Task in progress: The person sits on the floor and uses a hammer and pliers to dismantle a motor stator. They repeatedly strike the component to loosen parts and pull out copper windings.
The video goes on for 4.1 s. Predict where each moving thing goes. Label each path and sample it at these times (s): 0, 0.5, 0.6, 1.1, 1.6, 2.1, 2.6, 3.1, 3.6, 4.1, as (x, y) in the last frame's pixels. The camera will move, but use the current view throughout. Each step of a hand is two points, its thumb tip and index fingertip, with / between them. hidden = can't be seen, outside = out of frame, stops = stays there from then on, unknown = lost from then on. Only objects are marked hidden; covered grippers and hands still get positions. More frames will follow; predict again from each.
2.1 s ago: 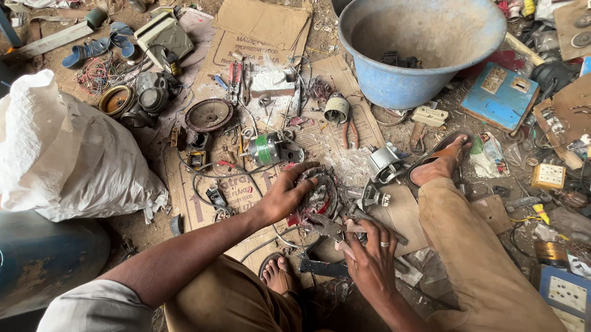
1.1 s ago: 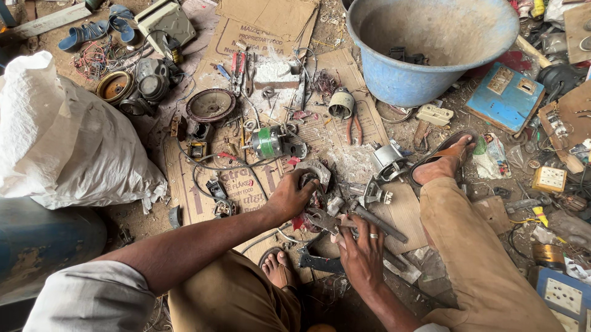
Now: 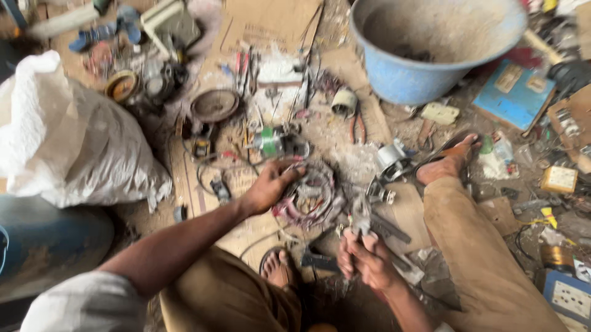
red ring-shaped motor housing: (308, 196) (289, 187) (291, 186) (298, 187) (299, 189) (300, 186) (309, 183) (317, 195) (314, 205) (326, 224)
pink-handled pliers: (358, 229) (380, 234) (375, 237) (385, 233) (371, 240) (361, 260) (354, 243) (340, 233) (333, 235) (327, 258)
left hand: (306, 172)/(310, 170) (296, 168)/(298, 159) (296, 169)/(298, 161) (297, 165)/(301, 159) (300, 167)/(303, 159) (298, 165)/(301, 156) (300, 161)/(310, 155) (317, 181)/(322, 167) (323, 183)/(328, 181) (334, 201)/(345, 194)
right hand: (350, 248)/(342, 252) (386, 247)/(395, 241) (386, 251)/(393, 247) (400, 258)/(393, 238) (390, 258)/(387, 242) (361, 268)/(358, 266) (370, 273)/(347, 255) (344, 254)/(342, 238) (332, 257)/(328, 251) (347, 272)/(320, 274)

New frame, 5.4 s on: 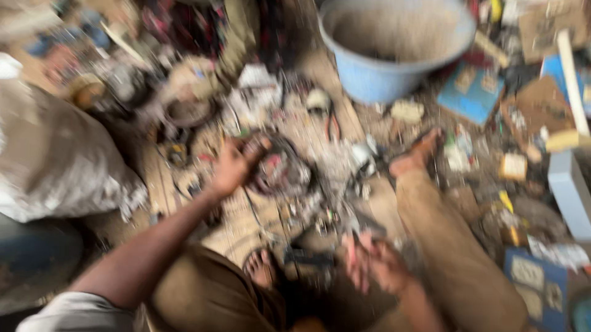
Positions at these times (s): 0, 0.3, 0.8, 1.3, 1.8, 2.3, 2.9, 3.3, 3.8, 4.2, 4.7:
red ring-shaped motor housing: (274, 168) (255, 165) (266, 165) (274, 169) (276, 171) (249, 135) (314, 200) (324, 200) (324, 199) (259, 165) (170, 326)
pink-handled pliers: (356, 244) (352, 241) (353, 232) (351, 237) (352, 238) (349, 254) (355, 268) stops
left hand: (267, 144)/(267, 149) (256, 146)/(257, 137) (254, 145)/(263, 143) (258, 144)/(273, 143) (255, 139)/(272, 145) (238, 123)/(269, 126) (298, 170)/(326, 194) (300, 177)/(323, 176) (300, 179)/(323, 173) (246, 157)/(258, 149) (153, 331)/(166, 322)
right hand: (352, 251)/(345, 254) (364, 253)/(366, 249) (367, 256)/(363, 234) (367, 259)/(357, 240) (360, 261)/(352, 250) (360, 265)/(361, 261) (336, 197)/(342, 171) (345, 188)/(340, 186) (340, 191)/(342, 178) (349, 131)/(353, 131) (336, 202)/(338, 203)

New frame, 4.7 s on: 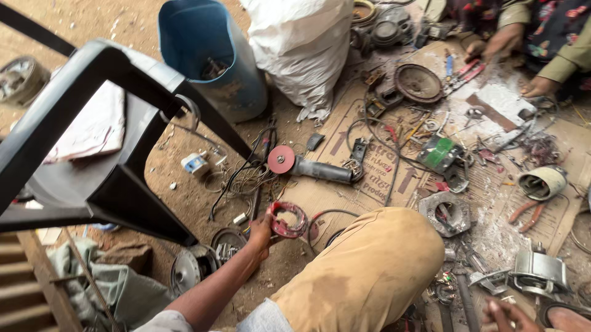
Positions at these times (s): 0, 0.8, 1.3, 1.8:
red ring-shaped motor housing: (287, 219) (219, 203) (219, 203) hidden
left hand: (273, 209)/(281, 211) (259, 183)/(254, 183) (391, 144)/(395, 141) (501, 231)/(512, 227)
right hand: (492, 300)/(489, 301) outside (466, 322)/(463, 311) (469, 309)/(466, 302)

